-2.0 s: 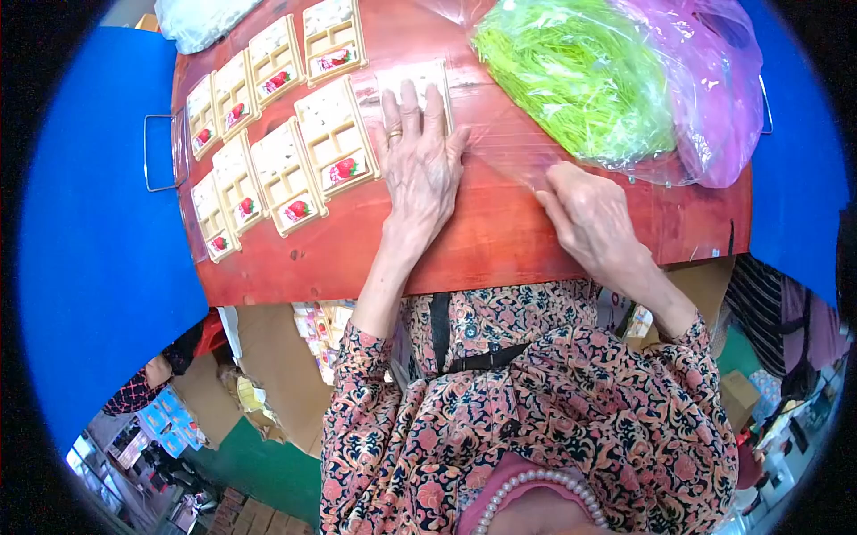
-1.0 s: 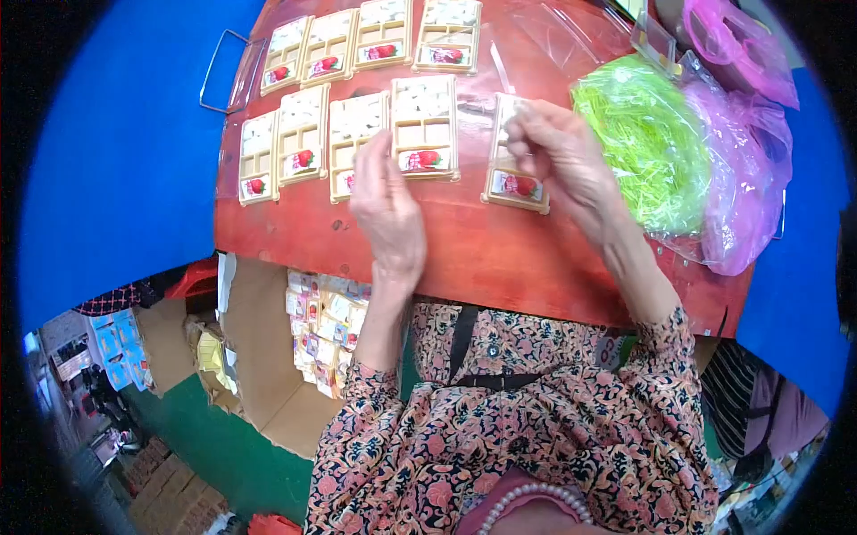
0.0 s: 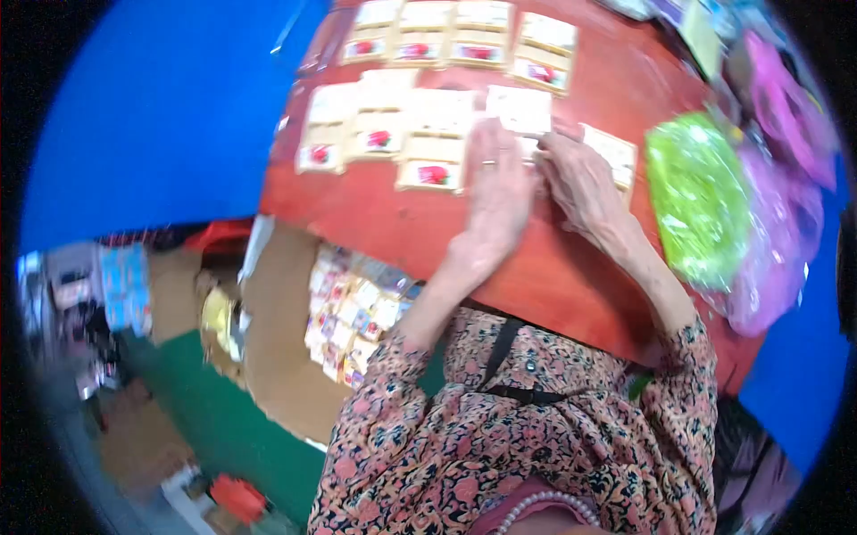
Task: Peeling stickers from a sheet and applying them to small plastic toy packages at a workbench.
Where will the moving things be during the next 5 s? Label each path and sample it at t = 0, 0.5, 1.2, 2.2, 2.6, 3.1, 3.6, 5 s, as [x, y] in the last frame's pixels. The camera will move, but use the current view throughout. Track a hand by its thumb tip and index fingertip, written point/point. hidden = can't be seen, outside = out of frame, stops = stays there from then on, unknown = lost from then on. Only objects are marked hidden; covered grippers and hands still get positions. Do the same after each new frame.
beige toy tray with white pieces: [544, 52] [544, 52] [544, 52] [548, 60] [564, 61] stops
beige toy tray with white pieces: [481, 35] [481, 35] [481, 35] [481, 35] [481, 35] [473, 38] [500, 44] [531, 48]
clear plastic lid: hidden [638, 69] [541, 46] [546, 61] [564, 63] hidden hidden hidden
clear plastic lid: hidden hidden hidden hidden hidden outside [503, 39] [530, 50]
left hand: [531, 177]/[507, 133] [524, 184]/[506, 134] [507, 54]/[500, 48] [559, 86]/[557, 57] [583, 94]/[575, 54] [485, 58]/[478, 56] [463, 44]/[475, 43] [534, 71]/[518, 43]
right hand: [550, 165]/[545, 144] [633, 108]/[637, 107] [561, 64]/[559, 71] [580, 28]/[587, 20] [555, 15]/[556, 6] outside [551, 15]/[547, 23] [581, 38]/[590, 31]

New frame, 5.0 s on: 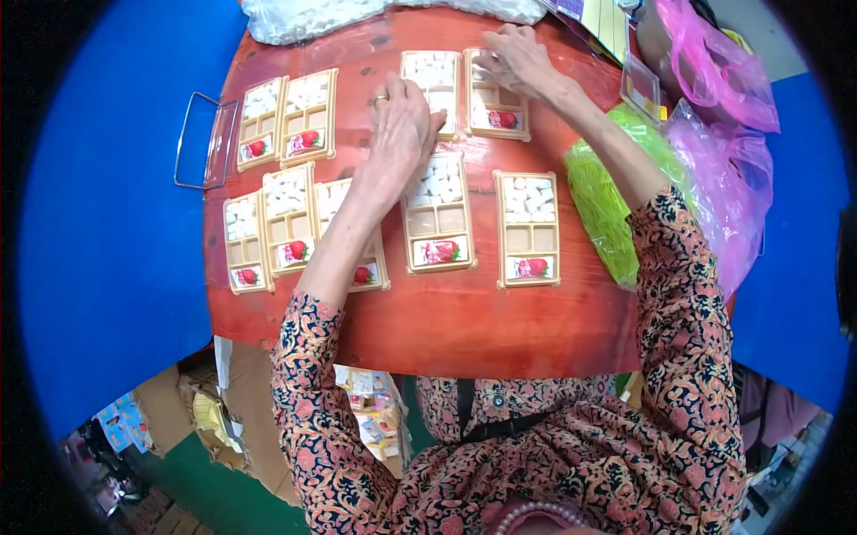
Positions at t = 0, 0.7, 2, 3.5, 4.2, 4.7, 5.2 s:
beige toy tray with white pieces: [308, 116] [308, 116] [308, 116] [325, 102] [343, 93] [344, 85] [344, 85]
clear plastic lid: hidden hidden [336, 96] [337, 107] [354, 95] hidden hidden
clear plastic lid: hidden hidden hidden hidden [217, 81] [263, 124] [267, 124]
left hand: [439, 116]/[415, 90] [499, 138]/[488, 113] [315, 128]/[309, 130] [294, 55]/[291, 62] [200, 92]/[207, 93] [258, 146]/[263, 142] [249, 147]/[247, 150]
right hand: [482, 59]/[491, 48] [501, 89]/[498, 57] [365, 73]/[364, 80] [374, 122]/[360, 100] [322, 141]/[325, 123] [273, 102]/[278, 111] [286, 112]/[290, 118]

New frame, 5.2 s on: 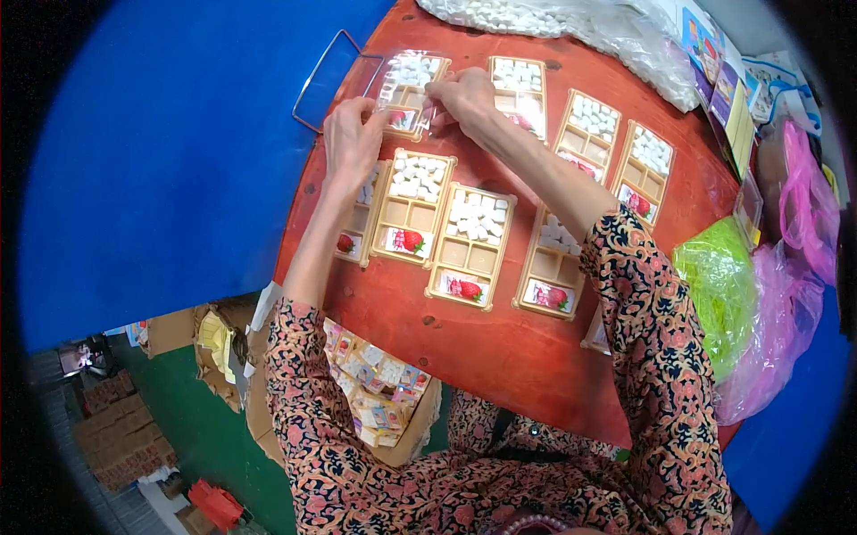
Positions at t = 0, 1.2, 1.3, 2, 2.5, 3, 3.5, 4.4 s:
beige toy tray with white pieces: [408, 94] [408, 94] [408, 94] [427, 94] [436, 101] stops
clear plastic lid: [406, 91] [418, 88] [419, 87] [426, 96] [437, 103] hidden hidden hidden
clear plastic lid: hidden hidden hidden hidden hidden hidden [589, 199] [486, 246]
left hand: [381, 107]/[374, 108] [386, 75]/[391, 71] [385, 73]/[390, 70] [403, 94]/[402, 73] [396, 71]/[388, 66] [325, 62]/[334, 57] [500, 300]/[509, 272] [486, 313]/[446, 267]
right hand: [429, 87]/[430, 95] [458, 68]/[468, 71] [454, 68]/[464, 71] [449, 88]/[457, 90] [435, 117]/[440, 90] [434, 48]/[433, 39] [635, 165]/[624, 165] [492, 237]/[509, 258]

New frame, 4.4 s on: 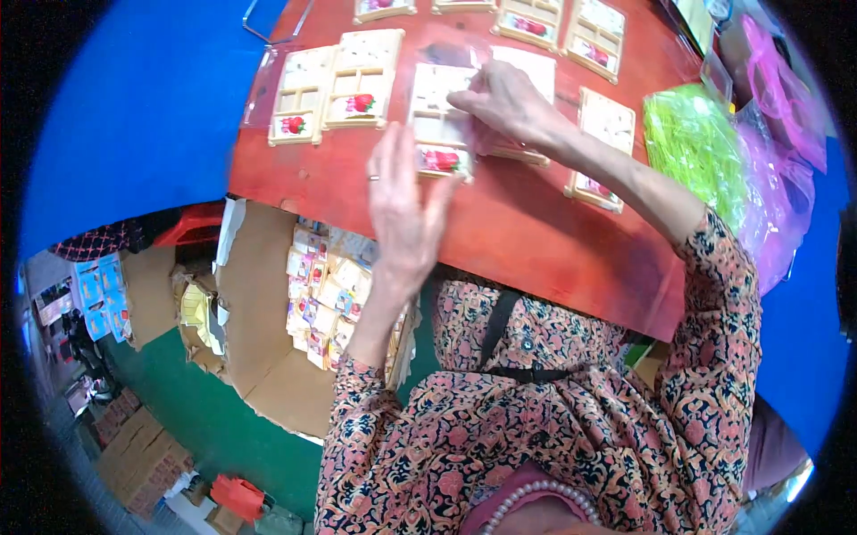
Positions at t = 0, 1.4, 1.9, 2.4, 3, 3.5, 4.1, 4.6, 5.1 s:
beige toy tray with white pieces: [443, 120] [462, 133] [455, 133] [464, 128] [469, 136] stops
beige toy tray with white pieces: [363, 79] [363, 79] [363, 79] [363, 79] [363, 79] [363, 79] [378, 77] [377, 75] [393, 62]
clear plastic lid: [446, 107] [464, 132] [458, 132] [463, 127] [468, 136] hidden hidden hidden hidden
clear plastic lid: [260, 87] hidden hidden hidden [254, 90] [313, 78] [368, 71] [367, 65] [390, 55]
left hand: [455, 175]/[405, 126] [489, 195]/[439, 123] [480, 190]/[447, 128] [445, 165]/[410, 115] [273, 122]/[271, 119] [320, 126]/[324, 121] [346, 94]/[343, 91] [363, 109]/[348, 82] [375, 98]/[359, 70]
right hand: [451, 94]/[473, 119] [461, 100]/[460, 74] [471, 116]/[475, 98] [473, 74]/[452, 51] [458, 95]/[461, 88] [390, 39]/[402, 53] [394, 53]/[403, 66] [383, 44]/[416, 59] [389, 39]/[418, 39]

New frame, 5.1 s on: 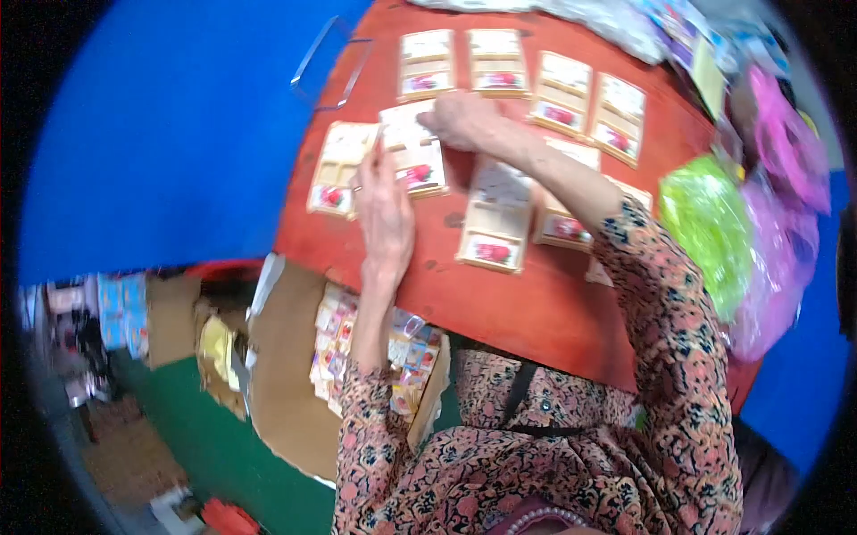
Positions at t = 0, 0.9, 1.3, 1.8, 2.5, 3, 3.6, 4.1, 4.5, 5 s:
beige toy tray with white pieces: [340, 169] [340, 169] [339, 165] [340, 171] [335, 174] [331, 170] [331, 172] [323, 182] [324, 194] [333, 190]
clear plastic lid: hidden [674, 115] [622, 47] [340, 156] [335, 174] [332, 169] [332, 172] [324, 182] [324, 195] [331, 190]
left hand: [399, 183]/[384, 155] [401, 207]/[393, 166] [352, 194]/[337, 161] [288, 183]/[299, 175] [334, 182]/[315, 163] [357, 174]/[316, 152] [358, 170]/[317, 147] [341, 207]/[307, 181] [330, 236]/[300, 206] [336, 234]/[314, 202]
right hand: [409, 124]/[436, 123] [648, 119]/[647, 120] [636, 52]/[634, 59] [350, 158]/[353, 170] [355, 182]/[363, 196] [357, 146]/[356, 139] [335, 139]/[345, 124] [346, 170]/[346, 158] [346, 185]/[348, 161] [349, 186]/[345, 158]

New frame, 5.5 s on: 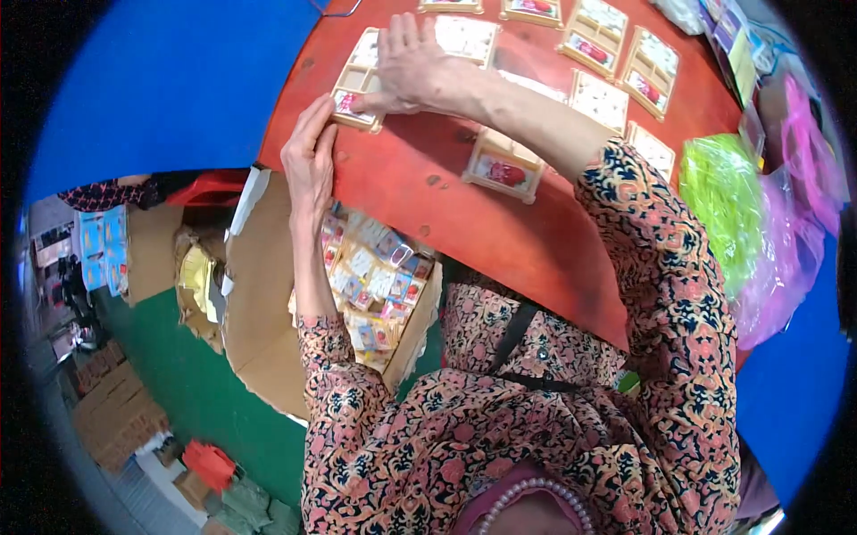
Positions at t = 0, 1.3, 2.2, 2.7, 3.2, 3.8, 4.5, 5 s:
beige toy tray with white pieces: [648, 154] [643, 185] [648, 192] [670, 215] stops
beige toy tray with white pieces: [516, 140] [516, 140] [533, 131] [594, 139] stops
beige toy tray with white pieces: [364, 80] [371, 72] [405, 71] stops
stack of clear plastic lids: [757, 139] [757, 139] [757, 139] [757, 139] [757, 139] [747, 141] [734, 106] [719, 112]
clear bag of green plastic sticks: [719, 203] [719, 203] [719, 203] [677, 199] [686, 215] [696, 229] [691, 224] [691, 224]
left hand: [339, 122]/[332, 97] [359, 89]/[335, 63] [515, 197]/[538, 136] [639, 209]/[675, 163] [674, 227]/[712, 185] [685, 228]/[720, 189] [728, 73]/[718, 99] [707, 73]/[689, 86]
right hand: [352, 106]/[386, 29] [609, 185]/[641, 144] [616, 191]/[640, 160] [733, 153]/[733, 156] [736, 165]/[739, 163] [724, 127]/[728, 140] [746, 124]/[752, 109] [734, 164]/[735, 164]

